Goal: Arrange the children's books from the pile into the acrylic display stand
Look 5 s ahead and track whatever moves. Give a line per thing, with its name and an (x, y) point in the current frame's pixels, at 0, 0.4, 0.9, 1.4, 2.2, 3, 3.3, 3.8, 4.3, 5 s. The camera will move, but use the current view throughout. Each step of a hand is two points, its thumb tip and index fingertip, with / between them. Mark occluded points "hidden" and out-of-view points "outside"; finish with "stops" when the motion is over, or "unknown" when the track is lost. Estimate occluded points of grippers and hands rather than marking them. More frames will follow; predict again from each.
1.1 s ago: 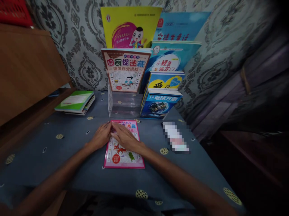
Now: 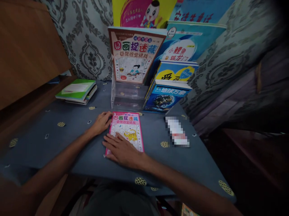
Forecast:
pink children's picture book: (126, 133) (126, 133) (125, 133) (125, 132) (131, 109) (129, 110) (129, 108) (129, 106) (129, 89) (135, 54)
left hand: (112, 119)/(114, 117) (113, 121)/(114, 116) (113, 121)/(113, 118) (114, 120)/(114, 115) (119, 103)/(120, 100) (118, 110)/(121, 109) (118, 109)/(117, 107) (116, 105)/(114, 106) (115, 88)/(114, 91) (112, 53)/(112, 56)
right hand: (105, 156)/(102, 143) (114, 155)/(113, 139) (132, 146)/(134, 132) (132, 147)/(134, 132) (144, 120)/(143, 118) (142, 121)/(141, 118) (146, 115)/(143, 111) (144, 102)/(143, 103) (146, 91)/(144, 93) (164, 54)/(157, 52)

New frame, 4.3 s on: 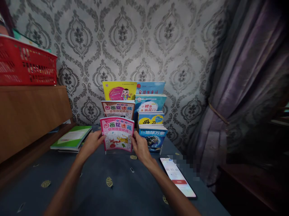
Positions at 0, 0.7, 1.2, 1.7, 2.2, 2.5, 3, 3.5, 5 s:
pink children's picture book: (118, 136) (118, 115) (119, 114) (118, 113) (119, 113) (119, 112) (119, 113) (119, 112) (120, 111)
left hand: (107, 136)/(106, 138) (104, 115)/(104, 115) (105, 116)/(106, 114) (105, 115)/(105, 114) (106, 114)/(105, 114) (107, 115)/(106, 114) (107, 115)/(107, 115) (107, 110)/(107, 113) (110, 105)/(108, 95)
right hand: (131, 136)/(130, 138) (135, 115)/(131, 114) (134, 115)/(133, 116) (133, 112)/(131, 113) (131, 114)/(129, 108) (131, 117)/(131, 108) (130, 119)/(131, 109) (128, 120)/(127, 111) (123, 118)/(121, 112)

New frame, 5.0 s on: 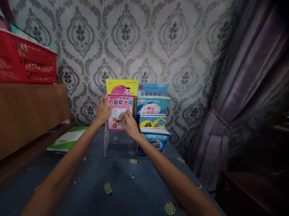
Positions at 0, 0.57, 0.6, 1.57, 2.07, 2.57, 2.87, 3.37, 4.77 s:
left hand: (110, 106)/(109, 95) (111, 100)/(112, 94) (111, 99)/(112, 94) (111, 100)/(109, 92) (110, 100)/(110, 94) (109, 97)/(112, 92) (108, 99)/(110, 93) (108, 101)/(108, 93) (84, 125)/(85, 123)
right hand: (124, 120)/(122, 113) (125, 121)/(121, 115) (125, 121)/(121, 115) (123, 131)/(119, 126) (121, 134)/(117, 130) (123, 136)/(119, 132) (123, 135)/(118, 131) (123, 135)/(118, 131) (119, 149)/(114, 146)

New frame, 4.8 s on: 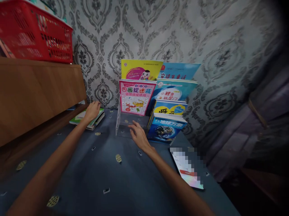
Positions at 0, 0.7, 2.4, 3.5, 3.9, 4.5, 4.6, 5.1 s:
green children's picture book: (86, 116) (86, 116) (121, 161) stops
left hand: (99, 106)/(99, 104) (88, 127)/(91, 118) (111, 154)/(114, 149) (112, 153)/(110, 145) (105, 143)/(108, 139) (105, 143)/(106, 138) (104, 145)/(106, 139) (116, 153)/(121, 148)
right hand: (131, 130)/(126, 127) (127, 141)/(123, 138) (133, 155)/(132, 150) (132, 156)/(133, 147) (121, 158)/(121, 148) (93, 189)/(90, 172) (100, 189)/(99, 168) (140, 155)/(135, 147)

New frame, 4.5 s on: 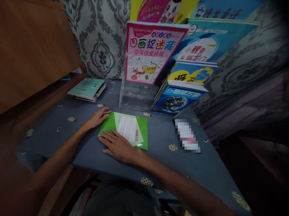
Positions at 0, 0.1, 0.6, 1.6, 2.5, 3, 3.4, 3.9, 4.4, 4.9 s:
green children's picture book: (125, 129) (125, 129) (126, 129) (126, 123) (132, 135) stops
left hand: (109, 114)/(110, 110) (109, 116)/(111, 110) (121, 123)/(127, 119) (121, 132)/(126, 131) (118, 123)/(113, 127) (116, 124)/(119, 121) (117, 124)/(120, 119) (127, 124)/(130, 121) (139, 162)/(153, 170) (117, 130)/(122, 123)
right hand: (102, 152)/(98, 139) (109, 151)/(106, 136) (146, 125)/(141, 118) (151, 122)/(143, 119) (143, 126)/(142, 122) (116, 124)/(116, 115) (123, 120)/(122, 113) (146, 115)/(140, 112) (144, 117)/(139, 113) (118, 142)/(115, 126)

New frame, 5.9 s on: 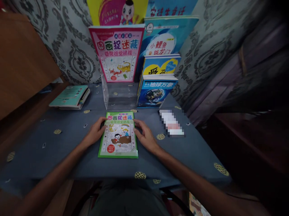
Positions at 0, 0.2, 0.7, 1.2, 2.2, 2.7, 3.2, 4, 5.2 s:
green children's picture book: (119, 134) (119, 134) (121, 124) (123, 116) (122, 116) (123, 115) (121, 113) stops
left hand: (106, 126)/(107, 121) (106, 122)/(105, 119) (111, 118)/(111, 115) (115, 119)/(116, 117) (118, 120)/(118, 118) (114, 121)/(116, 118) (113, 121)/(111, 118) (115, 122)/(113, 118) (114, 121)/(109, 115)
right hand: (134, 129)/(131, 120) (134, 126)/(133, 118) (133, 123)/(132, 126) (139, 122)/(137, 126) (139, 123)/(138, 128) (139, 122)/(137, 126) stops

